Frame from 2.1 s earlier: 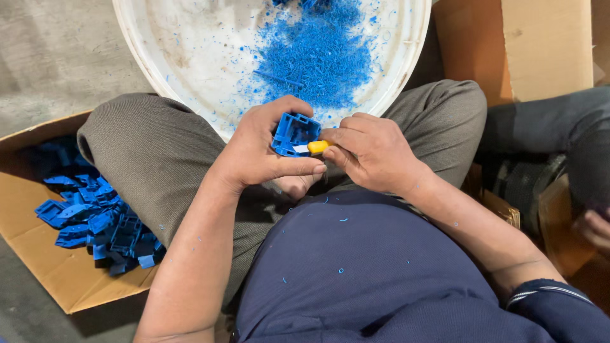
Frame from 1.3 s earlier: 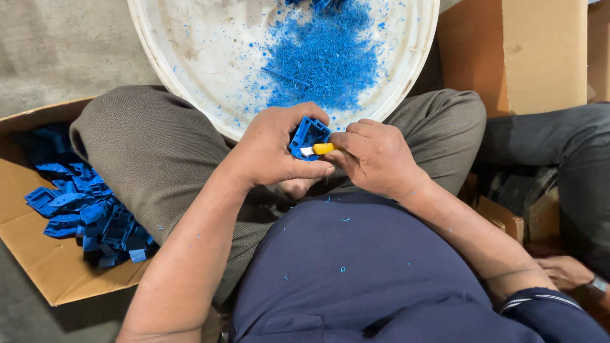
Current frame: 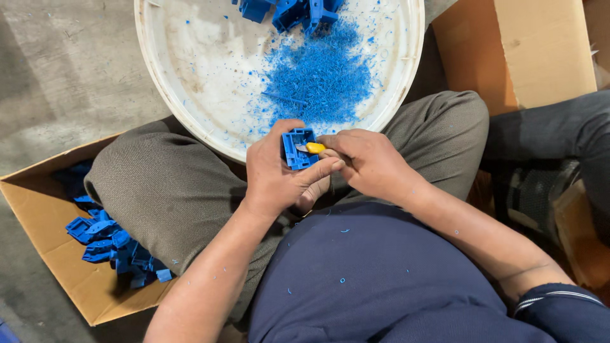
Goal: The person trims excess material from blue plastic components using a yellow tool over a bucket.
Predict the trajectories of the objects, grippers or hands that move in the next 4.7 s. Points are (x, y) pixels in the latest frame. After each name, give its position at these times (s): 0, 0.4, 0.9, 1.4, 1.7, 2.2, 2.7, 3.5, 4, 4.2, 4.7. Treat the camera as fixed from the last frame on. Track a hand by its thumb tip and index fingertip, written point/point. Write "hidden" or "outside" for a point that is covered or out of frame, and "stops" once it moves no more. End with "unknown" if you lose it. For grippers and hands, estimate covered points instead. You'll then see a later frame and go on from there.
yellow utility knife: (315, 148) (314, 143) (328, 150) (325, 163) (324, 159) (324, 155) (325, 153) (322, 153) (315, 161) (316, 161) (321, 161)
left hand: (337, 165)/(301, 130) (335, 161)/(301, 131) (321, 181)/(298, 128) (324, 190)/(315, 145) (329, 183)/(309, 137) (331, 175)/(307, 132) (334, 177)/(309, 133) (334, 175)/(312, 135) (320, 179)/(312, 142) (318, 177)/(312, 141) (317, 183)/(313, 141)
right hand: (328, 160)/(321, 141) (327, 151)/(318, 141) (335, 155)/(327, 148) (332, 172)/(334, 157) (330, 165)/(330, 150) (333, 158)/(331, 153) (331, 158)/(333, 153) (331, 157)/(333, 157) (324, 160)/(337, 176) (324, 161)/(328, 164) (326, 167)/(327, 153)

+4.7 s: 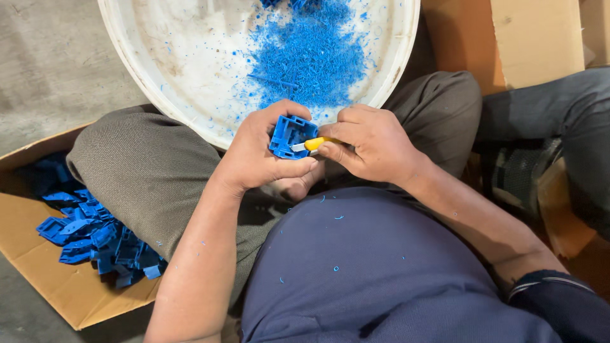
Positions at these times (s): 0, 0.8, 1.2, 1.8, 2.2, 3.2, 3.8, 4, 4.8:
yellow utility knife: (315, 144) (311, 144) (309, 142) (315, 144) (312, 141) (314, 144) (314, 141) (314, 135) (314, 130)
left hand: (310, 167)/(306, 121) (311, 166)/(305, 123) (313, 159)/(302, 121) (315, 164)/(306, 123) (314, 164)/(306, 124) (314, 165)/(302, 121) (313, 165)/(304, 123) (319, 159)/(301, 116) (320, 152)/(300, 112)
right hand: (320, 150)/(321, 135) (318, 152)/(320, 134) (319, 149)/(319, 132) (320, 147)/(324, 140) (320, 143)/(327, 141) (322, 147)/(328, 142) (320, 149)/(323, 134) (323, 143)/(323, 128) (325, 128)/(329, 134)

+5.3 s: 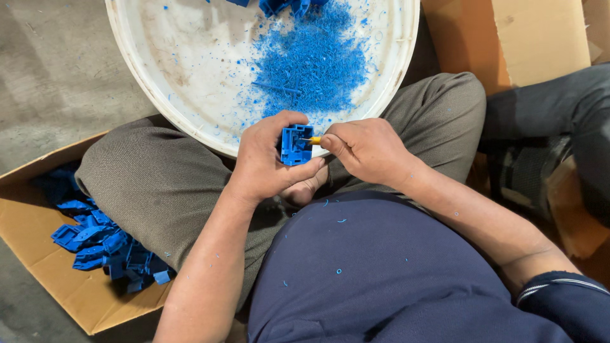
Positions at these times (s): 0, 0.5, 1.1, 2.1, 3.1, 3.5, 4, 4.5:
yellow utility knife: (315, 141) (310, 136) (308, 133) (306, 139) (308, 130) (314, 132) (311, 136) (309, 141)
left hand: (319, 162)/(304, 124) (320, 160)/(300, 125) (324, 152)/(293, 120) (321, 151)/(298, 122) (325, 150)/(295, 116) (323, 153)/(294, 119) stops
right hand: (322, 141)/(329, 143) (316, 145)/(314, 130) (316, 133)/(319, 138) (318, 142)/(322, 144) (315, 134)/(310, 133) (319, 137)/(318, 133) (316, 138)/(322, 143) (319, 144)/(321, 145)

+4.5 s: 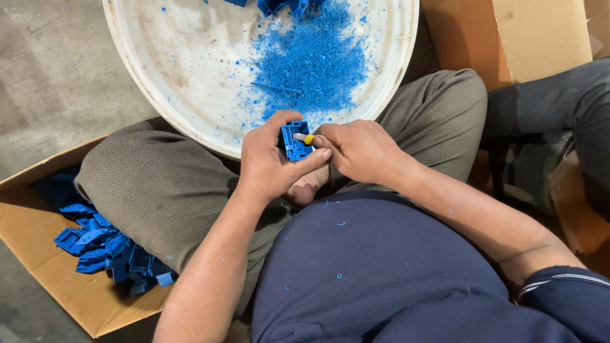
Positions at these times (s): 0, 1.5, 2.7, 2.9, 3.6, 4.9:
yellow utility knife: (309, 140) (314, 143) (338, 131) (338, 131) (332, 111) (335, 106)
blue plastic housing: (296, 141) (298, 144) (287, 156) (284, 153) (307, 139) hidden
left hand: (326, 153)/(300, 120) (326, 162)/(302, 126) (315, 178)/(293, 136) (299, 168)/(273, 142) (320, 165)/(298, 137) (212, 132)/(193, 113)
right hand: (319, 143)/(321, 144) (319, 144)/(321, 147) (329, 150)/(324, 138) (328, 146)/(323, 137) (328, 128)/(320, 117) (323, 116)/(321, 110)

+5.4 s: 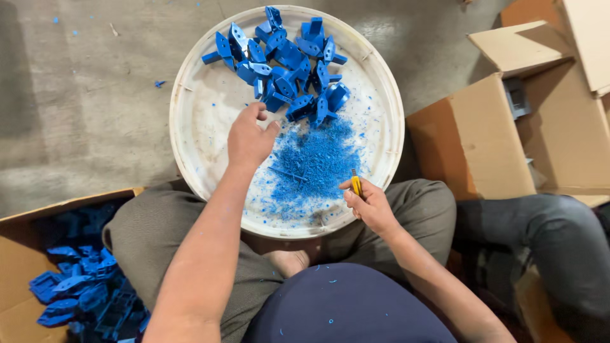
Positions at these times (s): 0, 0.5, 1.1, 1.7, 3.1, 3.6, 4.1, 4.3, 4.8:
yellow utility knife: (356, 186) (349, 193) (339, 176) (330, 171) (310, 194) (311, 196) (310, 199) (310, 193) (308, 199)
blue plastic housing: (299, 108) (289, 108) (272, 170) (294, 183) (298, 195) stops
left hand: (275, 126)/(262, 109) (289, 113)/(279, 110) (270, 165)/(269, 155) (296, 181)/(299, 169) (298, 166)/(296, 159) stops
right hand: (347, 194)/(343, 189) (338, 202)/(336, 196) (332, 187)/(326, 178) (332, 180)/(321, 163) (291, 229)/(305, 193) (291, 228)/(312, 195) (289, 223)/(312, 200) (291, 225)/(314, 195) (287, 222)/(312, 201)

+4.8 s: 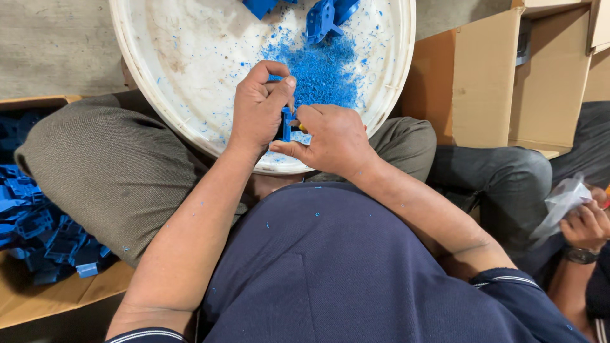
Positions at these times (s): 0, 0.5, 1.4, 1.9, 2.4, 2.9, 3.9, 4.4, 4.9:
yellow utility knife: (301, 126) (305, 126) (308, 127) (307, 131) (316, 119) (322, 105) (317, 111) (315, 123) (322, 108)
blue plastic housing: (286, 122) (288, 122) (287, 120) (289, 120) (294, 111) (295, 108) (300, 107) (300, 102) (296, 93)
left hand: (293, 81)/(289, 76) (291, 80)/(285, 79) (290, 79)/(284, 77) (293, 78)/(285, 75) (284, 72)/(284, 73) (285, 72)/(284, 99) (292, 72)/(289, 102) (289, 68)/(286, 96) (289, 89)/(288, 91)
right hand: (274, 150)/(305, 129) (276, 152)/(309, 130) (276, 149)/(304, 126) (276, 149)/(307, 134) (292, 129)/(312, 124) (291, 133)/(319, 107) (288, 139)/(320, 114) (294, 129)/(321, 135) (295, 125)/(319, 113)

